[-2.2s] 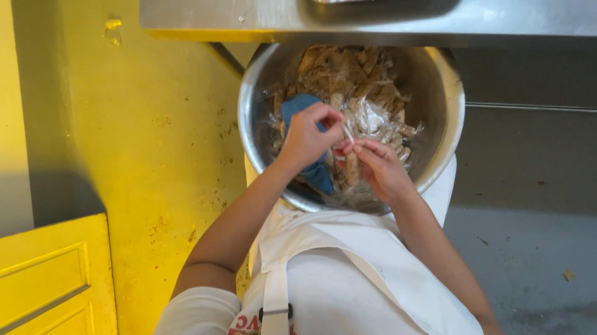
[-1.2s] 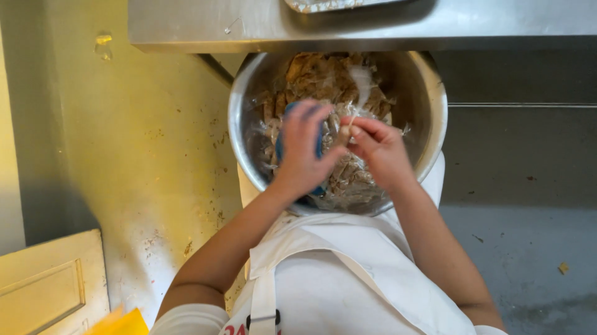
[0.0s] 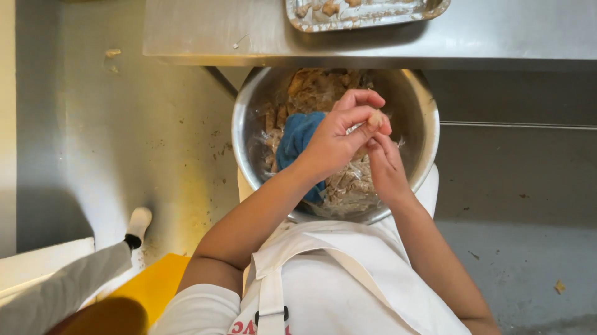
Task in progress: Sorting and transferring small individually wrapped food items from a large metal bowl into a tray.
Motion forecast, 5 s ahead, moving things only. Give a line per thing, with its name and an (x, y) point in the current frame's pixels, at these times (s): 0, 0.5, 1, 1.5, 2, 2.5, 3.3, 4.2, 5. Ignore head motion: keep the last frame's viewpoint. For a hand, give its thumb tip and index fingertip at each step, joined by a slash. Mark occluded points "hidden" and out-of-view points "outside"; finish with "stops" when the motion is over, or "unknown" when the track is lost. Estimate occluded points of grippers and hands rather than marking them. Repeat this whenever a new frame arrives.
plastic-wrapped brown food stick: (366, 144) (347, 159) (351, 153) (365, 144) (429, 157) (349, 130) (343, 144) (353, 150) (368, 164)
left hand: (379, 123)/(388, 132) (335, 87)/(345, 109) (330, 99)/(329, 81) (360, 151)/(357, 145) (304, 12)/outside (356, 123)/(356, 119) (256, 52)/(260, 40) (354, 73)/(356, 25) (253, 65)/(285, 33)
right hand: (368, 139)/(354, 129) (356, 150)/(353, 155) (354, 145)/(343, 152) (362, 151)/(364, 156) (433, 142)/(421, 151) (353, 120)/(354, 119) (359, 136)/(356, 137) (370, 145)/(367, 145) (383, 160)/(382, 161)

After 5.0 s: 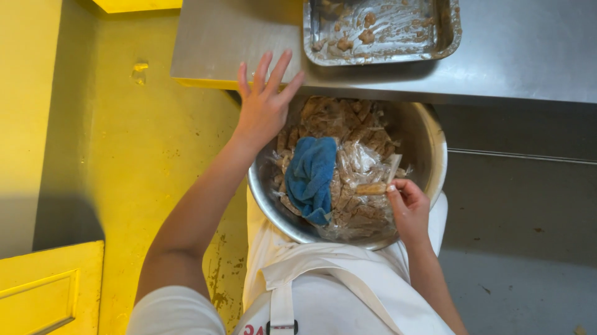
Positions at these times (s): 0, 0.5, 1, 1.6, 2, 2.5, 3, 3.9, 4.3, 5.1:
blue cloth: (311, 178) (311, 178) (311, 178) (311, 178) (311, 178) (311, 178) (311, 178) (319, 188) (320, 184) (317, 189)
plastic-wrapped brown food stick: (374, 189) (369, 188) (379, 142) (374, 156) (367, 171) (371, 176) (350, 197) (347, 180) (336, 180) hidden
left hand: (270, 89)/(302, 63) (273, 75)/(278, 71) (308, 89)/(312, 88) (322, 76)/(323, 71) (351, 138)/(354, 134) (367, 173)/(369, 173) (347, 195)/(350, 191) (344, 179)/(342, 165) (319, 156)/(320, 151) (347, 185)/(351, 177)
right hand: (390, 186)/(388, 186) (385, 185)/(384, 185) (403, 138)/(401, 136) (397, 149)/(393, 146) (383, 167)/(381, 164) (371, 172)/(373, 169) (353, 195)/(360, 191) (348, 177)/(342, 181) (335, 180)/(329, 182) (392, 150)/(389, 153)

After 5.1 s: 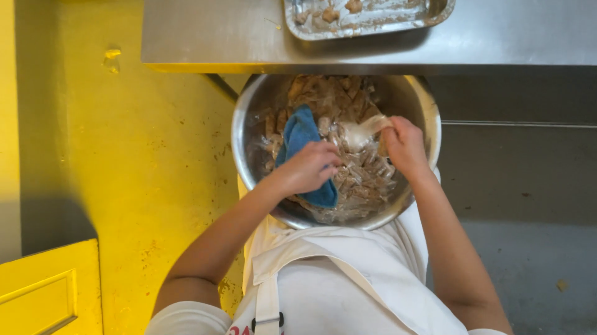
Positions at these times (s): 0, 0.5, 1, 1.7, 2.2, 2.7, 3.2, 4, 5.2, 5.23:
blue cloth: (302, 141) (302, 141) (302, 141) (302, 141) (302, 141) (302, 141) (302, 141) (302, 141) (311, 170) (310, 170)
plastic-wrapped brown food stick: (375, 128) (357, 158) (355, 172) (399, 153) (367, 159) (345, 154) (344, 162) (349, 166) (347, 166) (344, 164)
left hand: (339, 169)/(343, 161) (364, 117)/(376, 136) (323, 100)/(335, 96) (358, 101)/(359, 96) (314, 117)/(322, 89) (335, 133)/(343, 137) (344, 130)/(346, 142) (344, 164)/(340, 161) (338, 157)/(339, 142) (335, 155)/(336, 141)
right hand: (383, 129)/(380, 132) (369, 146)/(359, 138) (361, 161)/(350, 169) (401, 158)/(391, 167) (372, 153)/(359, 160) (345, 153)/(348, 157) (357, 142)/(355, 145) (352, 162)/(356, 154) (343, 157)/(339, 161) (340, 160)/(337, 163)

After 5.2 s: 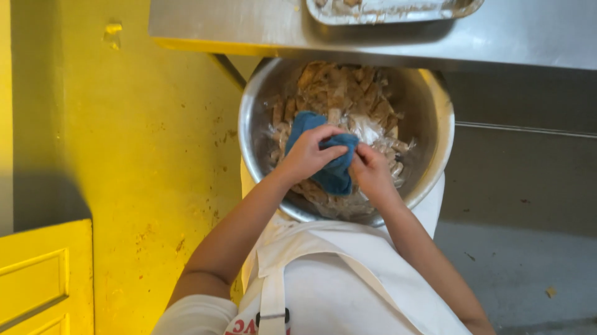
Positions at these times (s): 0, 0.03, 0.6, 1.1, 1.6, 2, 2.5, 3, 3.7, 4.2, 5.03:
blue cloth: (325, 156) (324, 156) (300, 152) stops
plastic-wrapped brown food stick: (355, 155) (352, 153) (335, 138) hidden hidden hidden hidden hidden hidden hidden hidden
plastic-wrapped brown food stick: hidden hidden hidden (339, 91) (355, 125) (344, 122) (363, 141) (370, 141) (365, 126) (387, 126) (382, 139)
left hand: (348, 146)/(349, 129) (345, 144)/(347, 129) (336, 148)/(327, 107) (328, 82)/(331, 67) (357, 96)/(364, 114) (330, 79)/(338, 96) (283, 50)/(283, 6) (289, 57)/(287, 2) (291, 60)/(295, 57) (385, 131)/(377, 129) (379, 139)/(380, 150)
right hand: (351, 146)/(347, 150) (349, 148)/(345, 152) (348, 134)/(339, 128) (333, 93)/(332, 89) (349, 132)/(340, 127) (350, 122)/(335, 126) (368, 139)/(359, 143) (376, 133)/(366, 139) (387, 121)/(384, 120) (387, 119)/(385, 116) (382, 125)/(379, 129)

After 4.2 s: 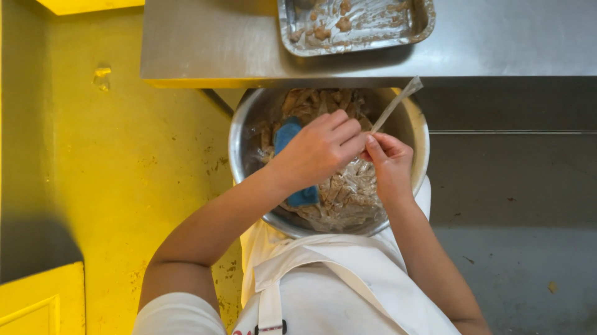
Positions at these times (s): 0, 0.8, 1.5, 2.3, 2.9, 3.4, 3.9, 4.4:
blue cloth: (292, 154) (292, 154) (292, 154) (292, 154) (300, 177) (310, 158) (300, 160) (300, 160)
plastic-wrapped brown food stick: (367, 141) (364, 153) (346, 160) (334, 179) (337, 179) (329, 177) (332, 148) hidden
left hand: (363, 146)/(356, 145) (360, 153)/(363, 164) (348, 156)/(347, 144) (332, 181)/(334, 175) (313, 147)/(312, 139) (320, 164)/(318, 163) (324, 160)/(324, 128) (320, 114)/(319, 109)
right hand: (367, 135)/(365, 133) (362, 141)/(360, 144) (352, 154)/(350, 150) (336, 179)/(336, 168) (336, 165)/(329, 169) (325, 180)/(322, 180) (343, 141)/(335, 135) (360, 160)/(351, 160)

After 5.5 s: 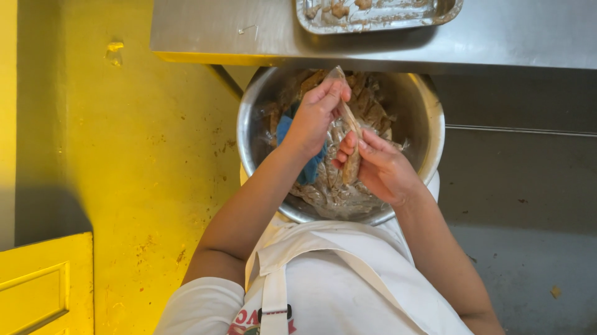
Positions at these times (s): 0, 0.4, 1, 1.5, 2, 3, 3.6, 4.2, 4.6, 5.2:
plastic-wrapped brown food stick: (353, 158) (364, 150) (412, 147) (416, 156) (388, 143) (402, 144) (408, 143) (407, 144) (451, 148) (381, 147)
left hand: (339, 81)/(350, 95) (353, 147)/(366, 129) (385, 110)/(387, 103) (295, 60)/(319, 11) (371, 134)/(372, 128) (388, 144)/(389, 133) (379, 137)/(392, 118) (379, 140)/(384, 128) (337, 24)/(342, 20) (291, 63)/(294, 38)
right hand: (357, 141)/(349, 144) (356, 143)/(347, 146) (417, 148)/(406, 160) (424, 146)/(409, 156) (390, 135)/(382, 144) (406, 139)/(403, 146) (409, 141)/(407, 147) (411, 144)/(408, 150) (459, 152)/(446, 154) (379, 150)/(373, 151)

